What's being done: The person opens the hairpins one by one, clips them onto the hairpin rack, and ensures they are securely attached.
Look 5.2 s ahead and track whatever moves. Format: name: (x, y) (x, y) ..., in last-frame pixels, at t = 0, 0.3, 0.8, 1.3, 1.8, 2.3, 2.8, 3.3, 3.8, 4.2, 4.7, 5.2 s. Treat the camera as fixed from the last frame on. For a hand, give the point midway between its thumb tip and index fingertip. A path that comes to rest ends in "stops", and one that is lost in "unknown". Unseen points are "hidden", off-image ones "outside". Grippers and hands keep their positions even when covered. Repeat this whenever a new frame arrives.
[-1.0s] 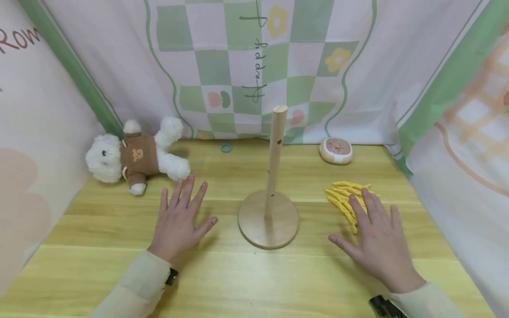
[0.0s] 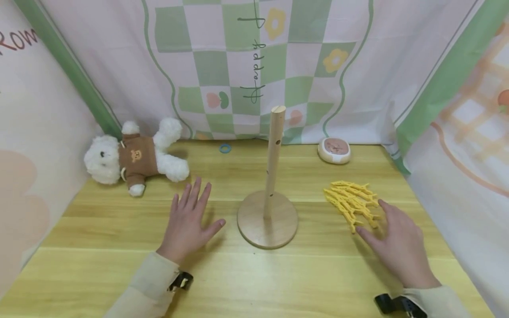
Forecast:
yellow branch-shaped hairpin: (357, 208) (357, 208) (357, 208) (359, 208) (361, 209) (344, 212) (319, 217) (300, 221) (290, 221) (288, 219) stops
left hand: (227, 203) (237, 207) (253, 214) (260, 220) (259, 220) unknown
right hand: (378, 213) (383, 215) (385, 217) (384, 221) (385, 223) (365, 227) (343, 232) (325, 236) (316, 235) (313, 227) (313, 223) (310, 221)

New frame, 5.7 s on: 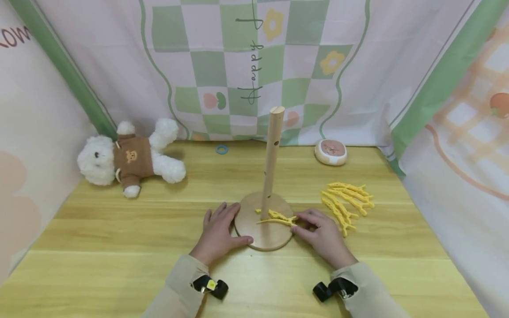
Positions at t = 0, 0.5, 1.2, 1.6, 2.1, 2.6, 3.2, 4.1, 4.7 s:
right hand: (302, 222) (301, 222) (293, 221) (292, 221) (301, 219) (318, 212) (354, 203) (373, 206) (374, 205)

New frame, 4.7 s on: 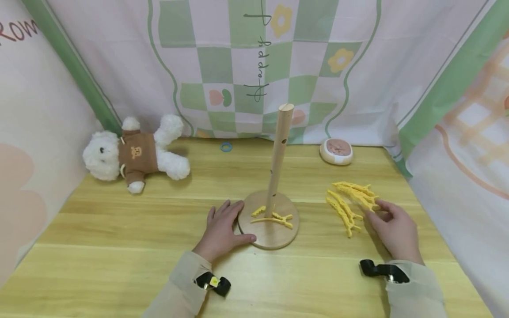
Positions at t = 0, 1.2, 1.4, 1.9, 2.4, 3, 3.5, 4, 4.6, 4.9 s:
yellow branch-shaped hairpin: (358, 198) (319, 200) (310, 203) (300, 208) (292, 210) (290, 212) (283, 213) (280, 213) (275, 213) (274, 213)
right hand: (380, 206) (342, 212) (336, 213) (326, 218) (317, 219) (314, 219) (309, 218) (305, 216) (302, 216) (300, 216)

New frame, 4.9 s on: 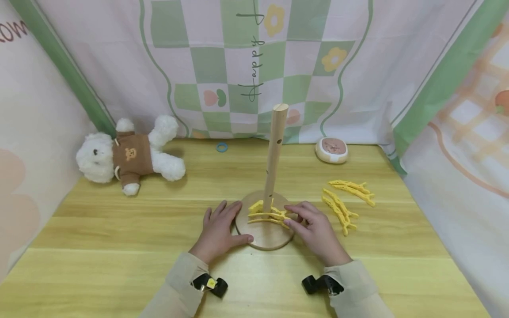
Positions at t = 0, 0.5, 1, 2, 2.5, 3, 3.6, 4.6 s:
yellow branch-shaped hairpin: (352, 191) (352, 191) (352, 191) (352, 191) (352, 191) (352, 191) (349, 191) (319, 195)
right hand: (295, 215) (295, 214) (308, 208) (360, 194) (377, 189) (378, 193) (375, 196) (345, 204)

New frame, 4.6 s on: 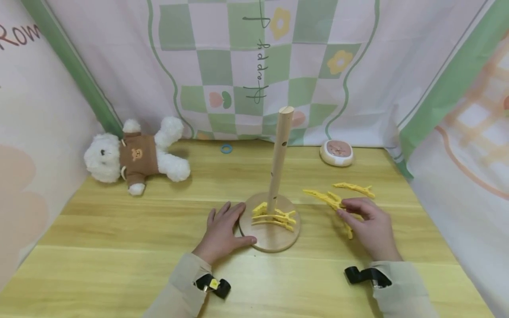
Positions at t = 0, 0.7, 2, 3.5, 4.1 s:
yellow branch-shaped hairpin: (324, 198) (303, 205) (293, 209) (276, 209) (276, 209)
right hand: (349, 207) (332, 216) (320, 218) (305, 218) (306, 214)

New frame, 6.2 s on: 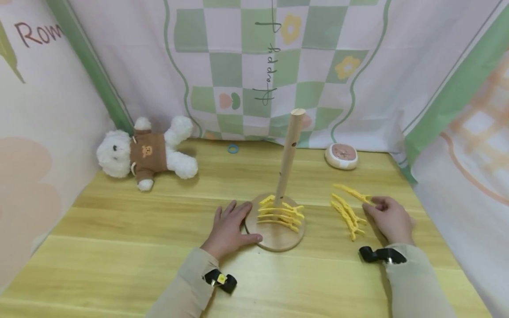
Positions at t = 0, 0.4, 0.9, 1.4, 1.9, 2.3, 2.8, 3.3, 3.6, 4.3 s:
yellow branch-shaped hairpin: (354, 193) (355, 192) (358, 190) (337, 188) (317, 193) (307, 197) (304, 200) (304, 199) (302, 200) (286, 201)
right hand: (378, 200) (378, 205) (382, 198) (360, 200) (343, 207) (334, 211) (330, 210) (329, 208) (327, 208) (314, 206)

